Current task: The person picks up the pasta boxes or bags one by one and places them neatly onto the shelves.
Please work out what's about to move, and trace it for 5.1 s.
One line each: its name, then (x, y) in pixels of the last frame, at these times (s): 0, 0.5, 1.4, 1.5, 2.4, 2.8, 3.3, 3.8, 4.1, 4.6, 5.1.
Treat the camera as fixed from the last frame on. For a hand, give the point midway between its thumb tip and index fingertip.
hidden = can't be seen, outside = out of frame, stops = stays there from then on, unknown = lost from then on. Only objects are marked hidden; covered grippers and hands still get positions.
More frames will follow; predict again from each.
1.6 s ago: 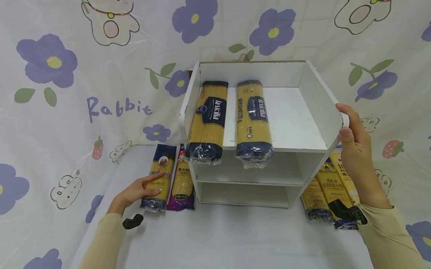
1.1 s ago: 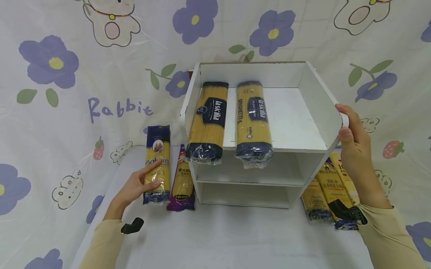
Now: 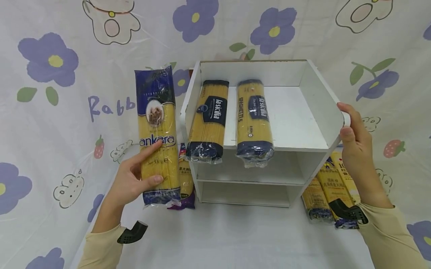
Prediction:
blue and yellow Ankara spaghetti bag: (158, 137) (164, 134) (203, 145) (211, 146) (221, 145) (252, 147) (296, 156) (305, 159) (305, 160) (306, 157) (302, 139)
left hand: (170, 158) (177, 160) (211, 170) (218, 171) (230, 173) (256, 176) (293, 185) (307, 183) (309, 176) (309, 188) (309, 172)

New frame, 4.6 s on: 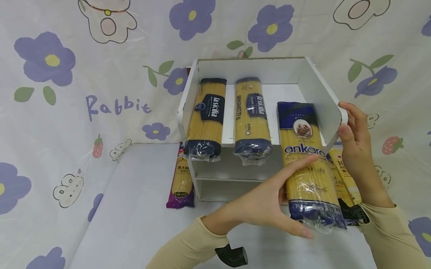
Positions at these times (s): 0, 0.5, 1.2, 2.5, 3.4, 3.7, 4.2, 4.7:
blue and yellow Ankara spaghetti bag: (304, 155) (300, 136) (299, 134) (294, 114) stops
left hand: (307, 185) (306, 169) (323, 194) (232, 242) (181, 179) (183, 180) (188, 178) (189, 177)

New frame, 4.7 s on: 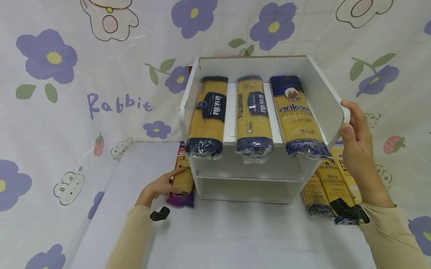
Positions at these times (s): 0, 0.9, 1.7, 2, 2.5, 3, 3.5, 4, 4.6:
purple and pink pasta bag: (182, 174) (181, 174) (178, 169) (176, 164) (171, 154) (165, 146) (159, 140) (159, 142) (161, 147)
left hand: (190, 175) (190, 173) (187, 172) (185, 169) (181, 164) (177, 162) (176, 162) (177, 170) (177, 177)

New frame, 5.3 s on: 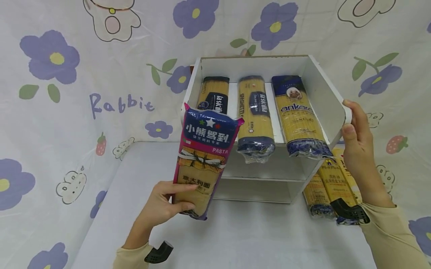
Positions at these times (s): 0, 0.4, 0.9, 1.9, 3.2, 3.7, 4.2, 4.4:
purple and pink pasta bag: (201, 164) (216, 173) (224, 183) (220, 190) (212, 188) (213, 178) stops
left hand: (201, 192) (208, 196) (211, 200) (213, 206) (216, 189) (218, 182) (217, 197) (216, 198)

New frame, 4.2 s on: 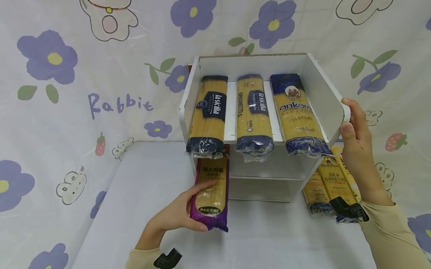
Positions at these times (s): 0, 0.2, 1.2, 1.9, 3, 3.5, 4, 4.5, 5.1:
purple and pink pasta bag: (212, 178) (212, 178) (213, 172) (213, 166) stops
left hand: (216, 196) (216, 197) (217, 215) (228, 212) (202, 198) (182, 115) (193, 113) stops
right hand: (336, 113) (336, 113) (335, 113) (336, 112) (335, 112) (335, 112) (336, 113) (326, 146) (307, 174)

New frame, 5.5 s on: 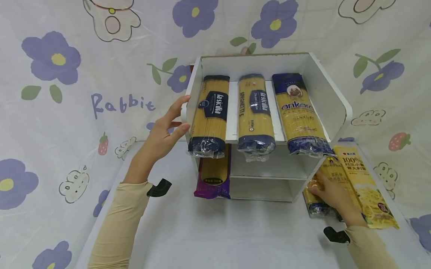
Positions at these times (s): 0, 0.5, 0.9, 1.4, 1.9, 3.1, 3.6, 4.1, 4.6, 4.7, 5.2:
yellow spaghetti bag with navy leaf-patterned ends: (312, 187) (315, 186) (318, 186) (320, 187) (327, 177) (381, 123) (342, 141) (259, 186) (249, 203) (249, 202) (257, 191)
right hand: (306, 173) (307, 172) (311, 178) (312, 181) (320, 177) (358, 156) (331, 177) (282, 201) (271, 209) (270, 209) (270, 202)

